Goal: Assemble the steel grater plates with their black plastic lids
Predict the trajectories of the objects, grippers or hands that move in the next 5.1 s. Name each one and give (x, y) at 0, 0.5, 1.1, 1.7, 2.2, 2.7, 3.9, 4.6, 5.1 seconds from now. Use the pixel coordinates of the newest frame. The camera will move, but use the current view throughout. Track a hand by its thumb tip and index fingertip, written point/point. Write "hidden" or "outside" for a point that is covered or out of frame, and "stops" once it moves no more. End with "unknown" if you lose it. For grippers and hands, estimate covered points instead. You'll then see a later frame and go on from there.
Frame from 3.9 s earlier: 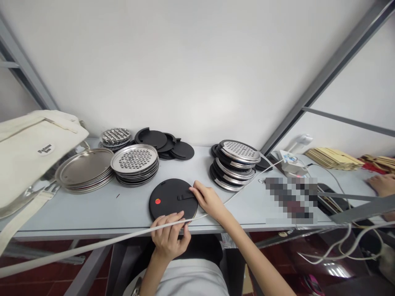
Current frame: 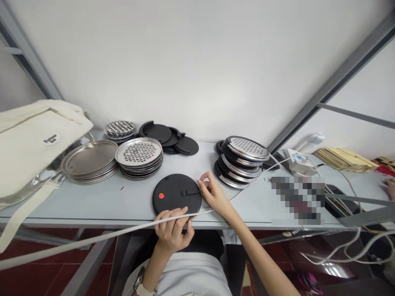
small metal pin: (204, 181) (200, 183) (204, 179) (202, 184) (201, 186) (201, 189) hidden hidden hidden
left hand: (188, 219)/(188, 216) (188, 219)/(188, 217) (187, 219)/(188, 217) (187, 219)/(188, 216) (188, 219)/(188, 217) (189, 218)/(188, 217) (193, 213)/(188, 215) (187, 223)/(189, 220) (186, 222)/(189, 220)
right hand: (200, 182)/(201, 184) (200, 183)/(199, 185) (208, 177)/(206, 179) (197, 185)/(199, 188) (196, 186)/(200, 191) (194, 190)/(200, 192) (195, 190)/(200, 196) (201, 181)/(203, 186) (202, 181)/(204, 184)

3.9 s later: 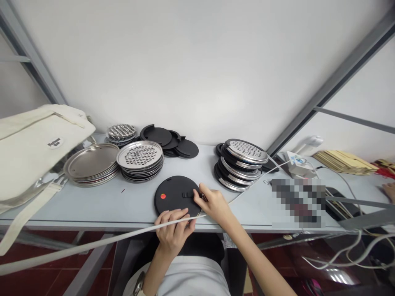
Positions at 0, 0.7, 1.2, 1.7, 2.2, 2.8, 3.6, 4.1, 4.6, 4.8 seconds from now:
left hand: (194, 216)/(188, 218) (188, 225)/(189, 223) (186, 225)/(189, 222) (187, 224)/(189, 222) (186, 224)/(189, 221) (186, 224)/(189, 221) (194, 219)/(190, 220) stops
right hand: (196, 193)/(200, 198) (201, 184)/(203, 188) (202, 183)/(204, 187) (204, 184)/(203, 184) (200, 186)/(198, 187) (200, 187)/(197, 188) (197, 188)/(207, 196) stops

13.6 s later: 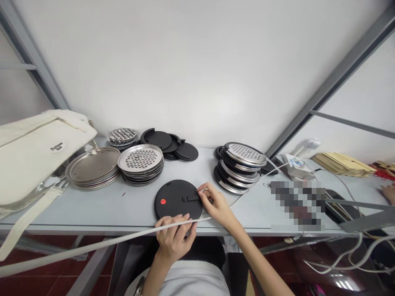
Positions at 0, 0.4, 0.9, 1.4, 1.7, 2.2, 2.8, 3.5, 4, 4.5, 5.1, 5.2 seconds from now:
right hand: (201, 193)/(199, 194) (201, 191)/(202, 195) (201, 191)/(203, 194) (199, 192)/(205, 198) (199, 193)/(206, 200) (203, 190)/(205, 197) (197, 194)/(200, 198) (198, 191)/(200, 192) (196, 195)/(202, 197) (197, 194)/(203, 199) stops

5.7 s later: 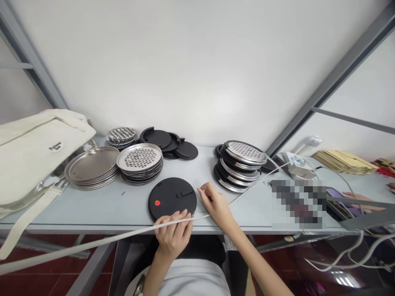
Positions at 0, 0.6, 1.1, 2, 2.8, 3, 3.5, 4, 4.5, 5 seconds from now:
left hand: (189, 216)/(191, 216) (189, 223)/(190, 224) stops
right hand: (200, 191)/(201, 193) (199, 192)/(205, 201) (200, 191)/(205, 198) (198, 191)/(198, 193) (198, 193)/(202, 195) (199, 192)/(202, 196) (199, 192)/(202, 199) (206, 186)/(208, 186) (203, 189)/(206, 185) (200, 190)/(199, 194)

